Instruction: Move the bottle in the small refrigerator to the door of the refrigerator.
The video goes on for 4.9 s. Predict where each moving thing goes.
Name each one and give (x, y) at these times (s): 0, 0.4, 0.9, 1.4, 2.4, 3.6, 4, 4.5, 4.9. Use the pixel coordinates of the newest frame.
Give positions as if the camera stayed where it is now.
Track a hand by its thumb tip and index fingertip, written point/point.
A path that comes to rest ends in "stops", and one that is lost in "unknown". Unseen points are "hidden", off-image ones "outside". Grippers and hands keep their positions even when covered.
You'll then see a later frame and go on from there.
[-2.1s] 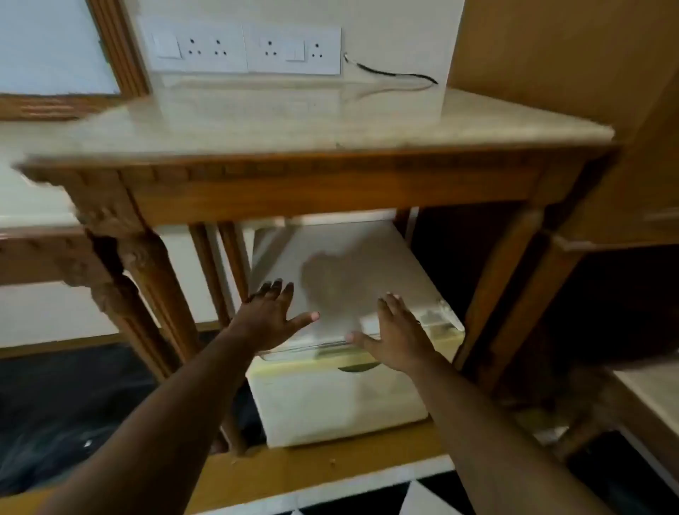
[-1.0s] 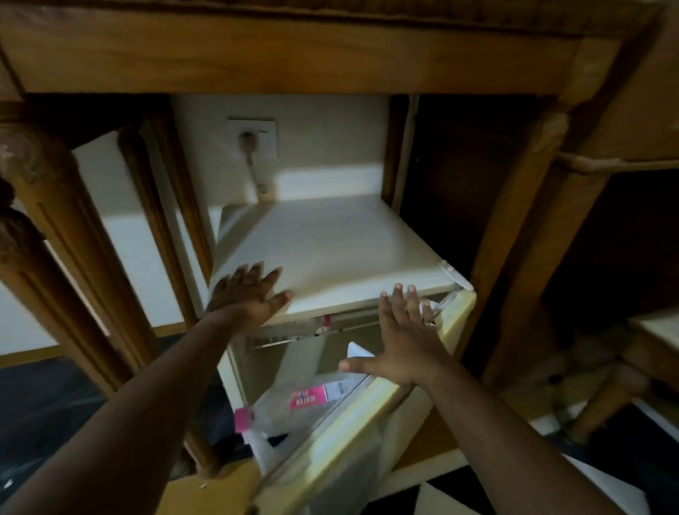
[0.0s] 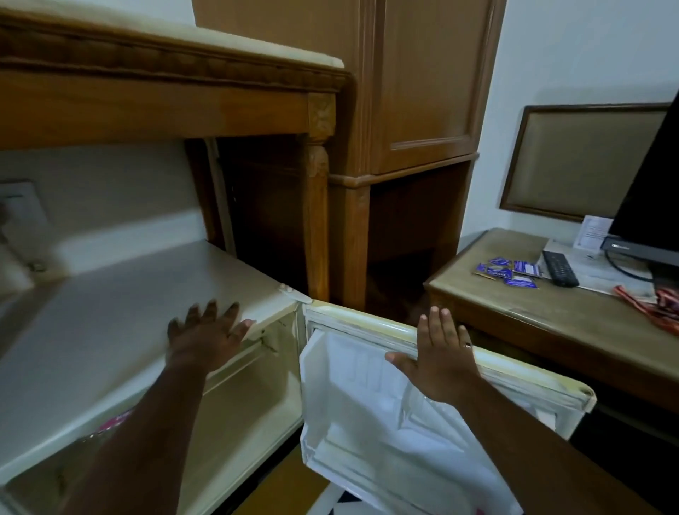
small refrigerator door: (424, 409) (422, 395) stops
clear bottle with pink cap: (270, 472) (359, 440) (456, 405) (445, 358) (327, 416) (337, 408) stops
clear bottle with pink cap: (435, 486) (435, 486) (435, 486) (435, 486) hidden (406, 470) (375, 435) (354, 421) (365, 417)
right hand: (392, 351)/(424, 314) (411, 391)/(430, 353) (482, 434)/(494, 399) (481, 341)/(463, 318) (345, 416)/(334, 390) (429, 493)/(429, 454) (379, 446)/(391, 411) (349, 421)/(357, 396) (363, 422)/(376, 383)

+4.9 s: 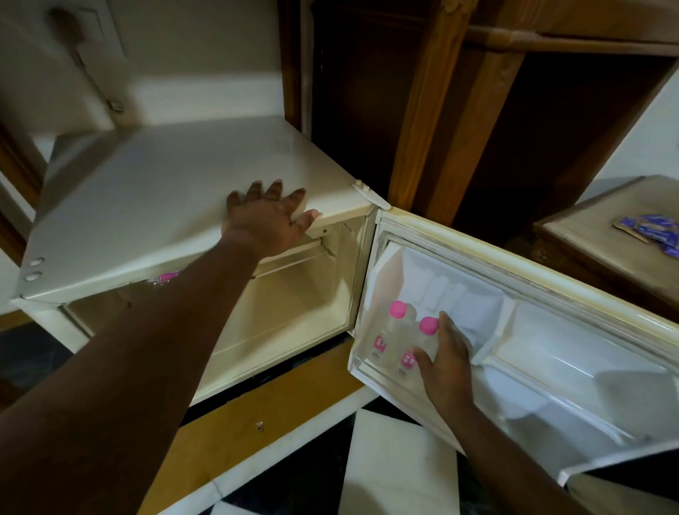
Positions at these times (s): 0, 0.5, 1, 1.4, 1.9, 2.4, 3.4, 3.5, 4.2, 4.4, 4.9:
small refrigerator door: (504, 345) (504, 345) (504, 345) (504, 345) (504, 345) (504, 345) (504, 345) (504, 345) (504, 345) (504, 345) (523, 335)
clear bottle with pink cap: (164, 279) (164, 279) (189, 278) (191, 287) (267, 317) (449, 366) (462, 364) (467, 358) (485, 368) stops
left hand: (314, 212)/(300, 187) (265, 214)/(261, 194) (199, 215)/(201, 194) (201, 217)/(202, 195) (205, 216)/(200, 202) (278, 210)/(259, 206) (280, 209)/(262, 198) (280, 210)/(263, 197) (281, 208)/(262, 199) (284, 210)/(263, 203) (278, 217)/(259, 204)
right hand: (413, 354)/(438, 320) (363, 331)/(409, 296) (215, 268)/(236, 263) (230, 269)/(227, 282) (307, 275)/(308, 293) (448, 317)/(462, 324) (435, 368)/(456, 361) (435, 360)/(455, 359) (410, 364)/(430, 371) (431, 281)/(454, 261) (476, 284)/(515, 245)

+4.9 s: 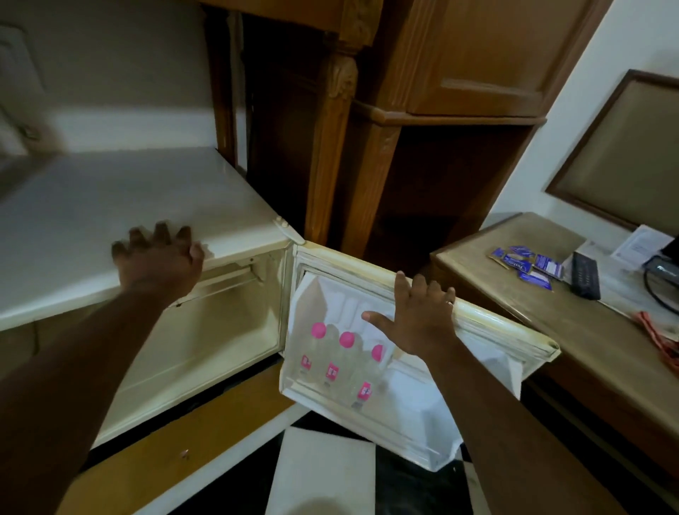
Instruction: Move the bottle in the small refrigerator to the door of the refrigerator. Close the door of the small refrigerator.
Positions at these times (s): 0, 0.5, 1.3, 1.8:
small refrigerator door: (403, 350) (331, 377) (176, 303) (161, 291)
left hand: (197, 251)/(180, 238) (119, 283)/(72, 267) (59, 309)/(33, 284) (37, 294)/(13, 265)
right hand: (366, 310)/(403, 275) (312, 369)/(359, 319) (160, 318)/(164, 287) (140, 295)/(157, 265)

